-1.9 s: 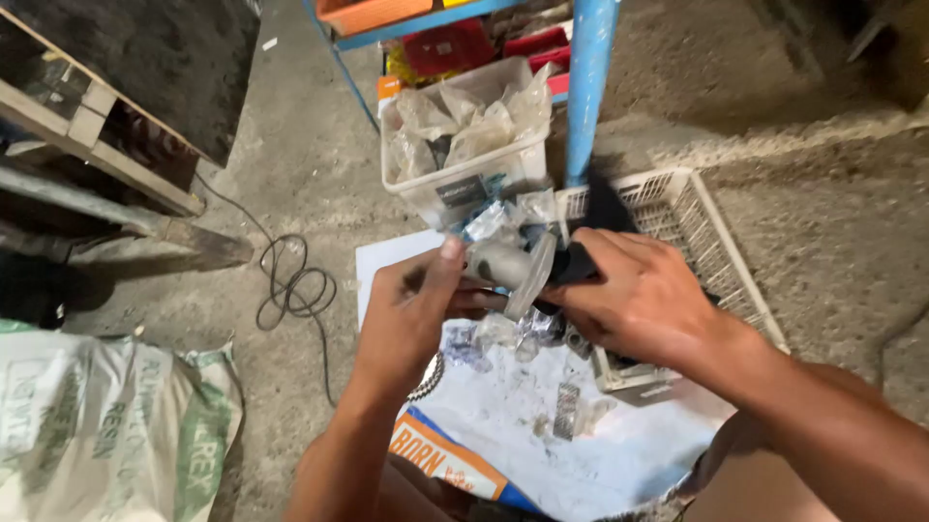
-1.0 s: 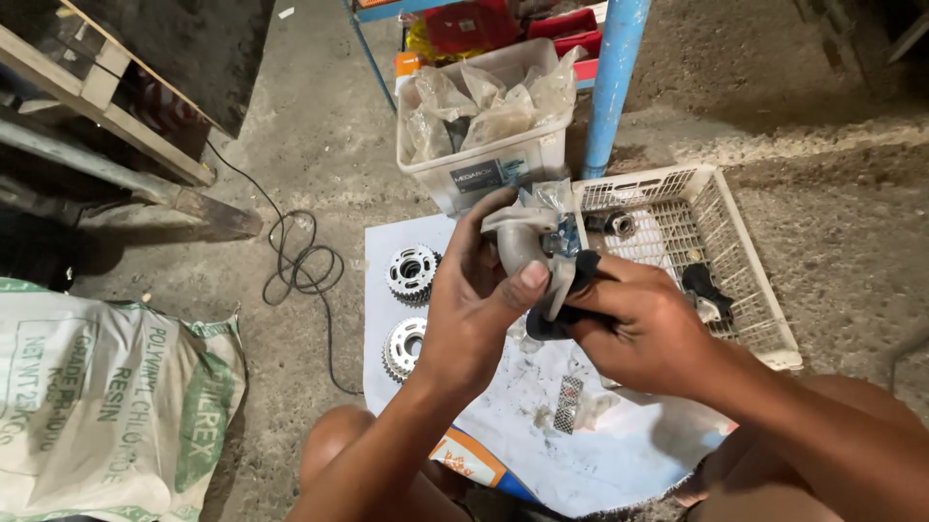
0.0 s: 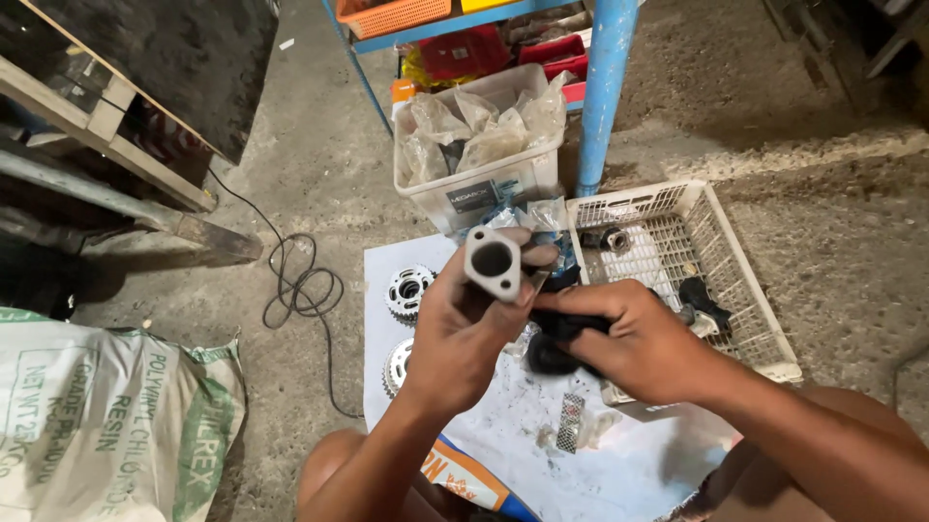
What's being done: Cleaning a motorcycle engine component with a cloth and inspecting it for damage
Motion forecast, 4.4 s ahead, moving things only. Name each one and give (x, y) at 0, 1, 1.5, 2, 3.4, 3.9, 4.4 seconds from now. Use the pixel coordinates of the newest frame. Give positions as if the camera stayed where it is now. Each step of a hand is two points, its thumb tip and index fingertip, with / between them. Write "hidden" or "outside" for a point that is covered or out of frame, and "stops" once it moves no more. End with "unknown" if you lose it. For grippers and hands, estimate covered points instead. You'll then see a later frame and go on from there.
grey curved metal intake pipe: (496, 265) (546, 299) (605, 323) (588, 284) stops
black cloth: (563, 342) (623, 369) (664, 406) (592, 377) (576, 326) (597, 300) (593, 261)
short flanged metal manifold: hidden hidden (533, 321) (533, 321) (524, 289) (504, 257) (507, 258)
left hand: (530, 298)/(525, 235) (561, 318)/(560, 292) (607, 326)/(602, 338) (544, 343)/(538, 341) (508, 270)/(515, 275) (482, 229)/(500, 233) (629, 341)/(584, 320)
right hand: (576, 346)/(524, 328) (647, 311)/(631, 257) (668, 425)/(646, 357) (601, 408)/(593, 345) (607, 300)/(598, 297) (597, 288)/(609, 269) (640, 218)/(625, 196)

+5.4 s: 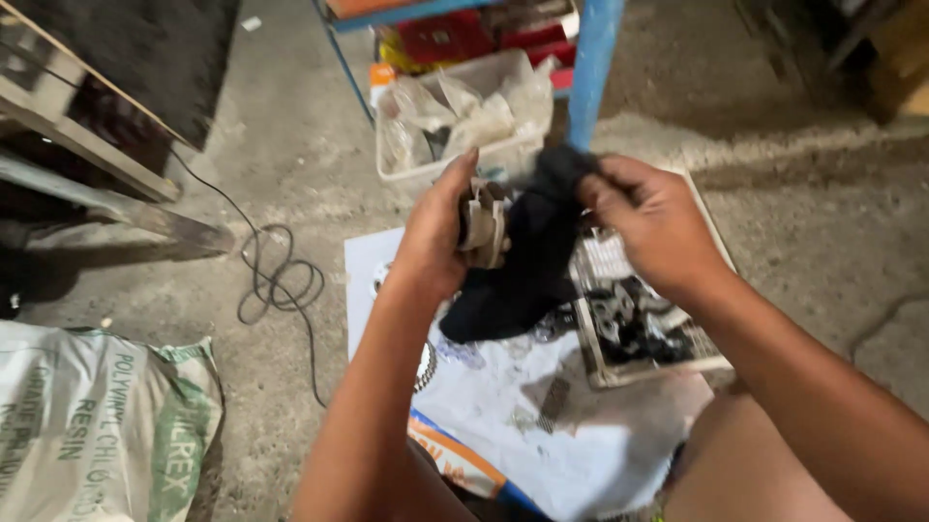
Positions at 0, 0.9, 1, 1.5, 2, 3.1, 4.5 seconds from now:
black cloth: (525, 254) (522, 301) (516, 297) (569, 283) (568, 284) (535, 322) (543, 313)
short flanged metal manifold: (483, 228) (507, 231) (493, 206) (500, 211) (538, 220) (469, 219) (490, 229)
left hand: (469, 154)/(493, 195) (483, 177)/(508, 202) (466, 164)/(492, 191) (463, 169)/(488, 167) (567, 229)/(544, 185) (440, 190)/(462, 176) (482, 217)/(476, 198)
right hand: (586, 190)/(574, 181) (537, 246)/(530, 241) (525, 264)/(538, 269) (575, 224)/(561, 235) (588, 204)/(586, 189) (528, 273)/(514, 257) (529, 303)/(534, 205)

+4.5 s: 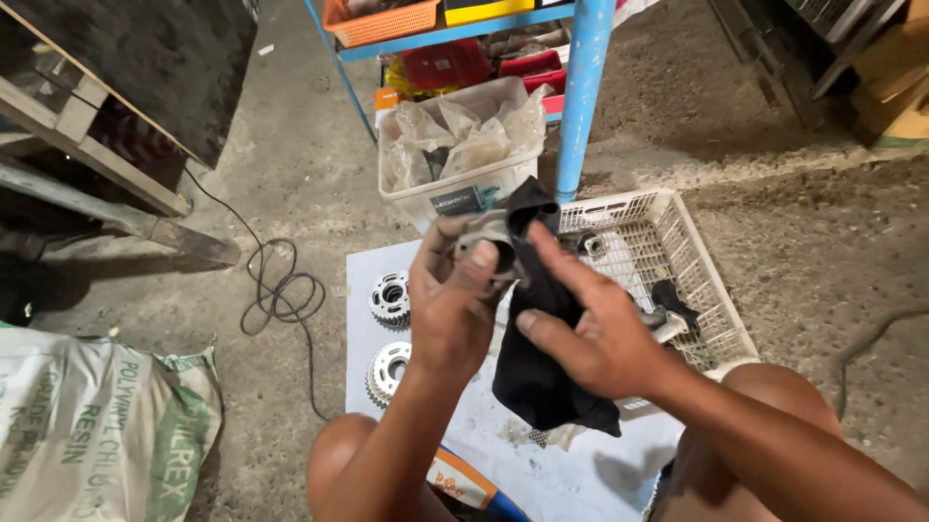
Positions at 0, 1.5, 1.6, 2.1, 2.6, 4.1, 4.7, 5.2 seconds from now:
black cloth: (543, 334) (545, 351) (541, 359) (517, 352) (523, 364) (515, 352) (508, 351) (498, 368)
short flanged metal manifold: (491, 251) (487, 276) (484, 278) (474, 256) (468, 249) (470, 248) (471, 258) (463, 243)
left hand: (483, 242)/(477, 223) (475, 244)/(497, 238) (487, 256)/(506, 249) (444, 235)/(496, 238) (428, 225)/(467, 226) (439, 219)/(490, 266) (430, 223)/(491, 244) (407, 216)/(470, 229)
right hand: (529, 324)/(532, 229) (543, 360)/(514, 279) (545, 357)/(523, 272) (524, 359)/(500, 267) (533, 359)/(500, 284) (505, 350)/(494, 270) (513, 357)/(495, 276) (503, 360)/(480, 286)

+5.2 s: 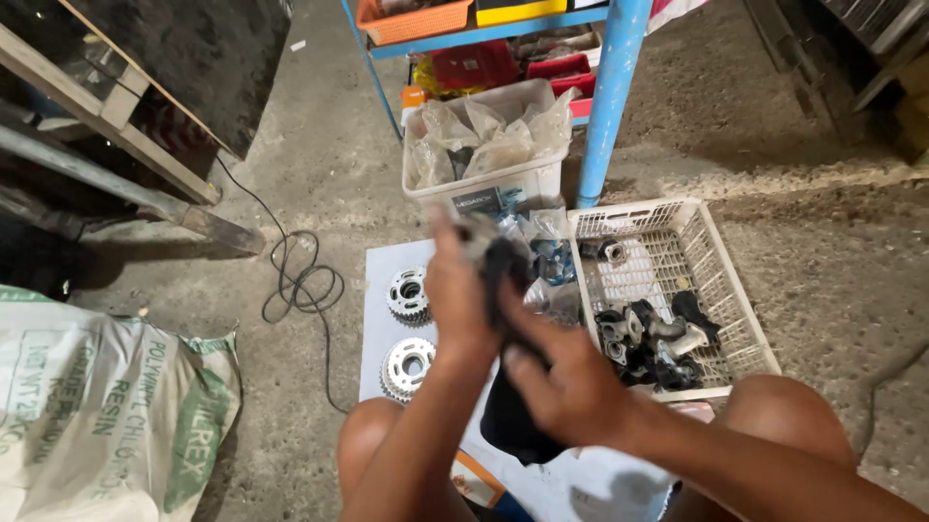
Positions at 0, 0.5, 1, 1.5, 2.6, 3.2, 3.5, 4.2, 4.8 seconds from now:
black cloth: (515, 370) (546, 297) (558, 353) (577, 323) (575, 328) (553, 316) (564, 340) (577, 351) (578, 351)
short flanged metal manifold: (485, 244) (500, 272) (526, 286) (542, 291) (536, 280) (513, 278) (529, 286) (546, 284) (552, 291)
left hand: (430, 215)/(492, 230) (465, 224)/(505, 230) (497, 239)/(529, 218) (528, 249)/(552, 224) (507, 227)/(532, 235) (503, 234)/(521, 237) (518, 243)/(529, 256) (533, 234)/(560, 259) (558, 260)/(548, 285)
right hand: (521, 363)/(500, 288) (534, 321)/(520, 270) (547, 292)/(539, 242) (632, 225)/(616, 284) (644, 229)/(609, 230) (531, 297)/(532, 226) (545, 272)/(526, 251) (573, 263)/(553, 223) (574, 257)/(549, 268)

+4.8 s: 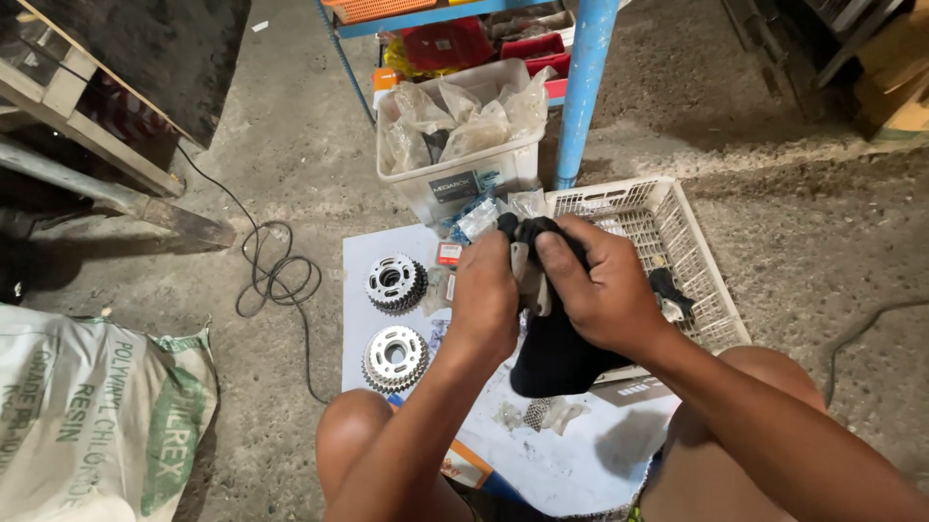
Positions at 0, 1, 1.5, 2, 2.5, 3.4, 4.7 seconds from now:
black cloth: (555, 334) (570, 309) (553, 316) (517, 356) (515, 376) (551, 363) (537, 382)
short flanged metal manifold: (528, 276) (505, 269) (501, 251) (468, 235) (477, 246) (505, 245) (470, 230)
left hand: (534, 243)/(525, 270) (491, 223)/(518, 239) (465, 220)/(520, 232) (426, 215)/(486, 227) (446, 218)/(504, 224) (468, 219)/(519, 230) (434, 206)/(492, 211)
right hand: (550, 239)/(525, 251) (645, 172)/(599, 207) (545, 278)/(507, 242) (509, 302)/(484, 244) (507, 297)/(482, 237) (530, 285)/(511, 244) (507, 316)/(481, 224)

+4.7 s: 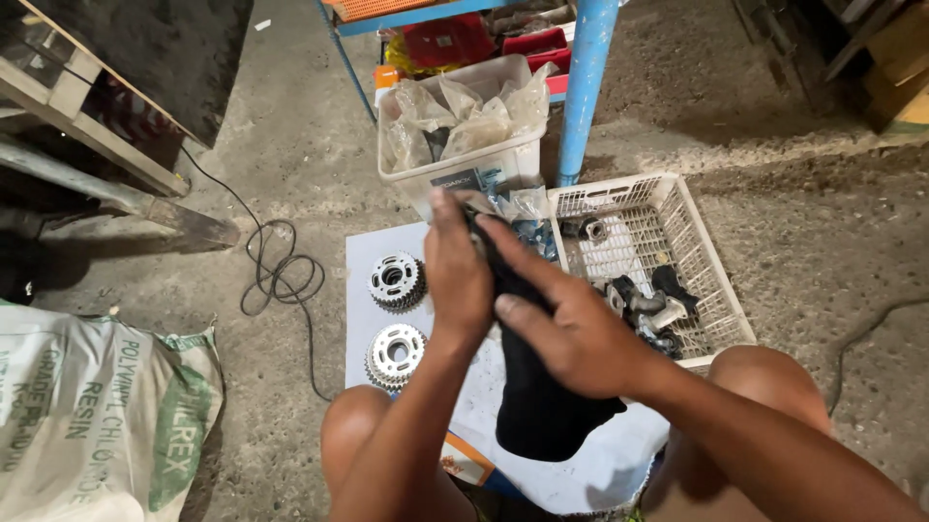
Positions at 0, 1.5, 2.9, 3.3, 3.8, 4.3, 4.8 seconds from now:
black cloth: (540, 377) (544, 330) (555, 349) (557, 342) (552, 273) (573, 372) (542, 368)
short flanged metal manifold: (473, 225) (498, 237) (492, 225) (494, 233) (491, 227) (504, 233) (501, 232)
left hand: (437, 201)/(495, 206) (471, 208)/(501, 205) (486, 213)/(484, 186) (486, 221)/(484, 197) (470, 214)/(474, 194) (499, 223)/(498, 195) (490, 225)/(494, 186)
right hand: (510, 311)/(483, 219) (533, 294)/(526, 208) (554, 264)/(518, 193) (558, 259)/(517, 186) (547, 285)/(506, 214) (554, 278)/(522, 207) (544, 296)/(524, 217)

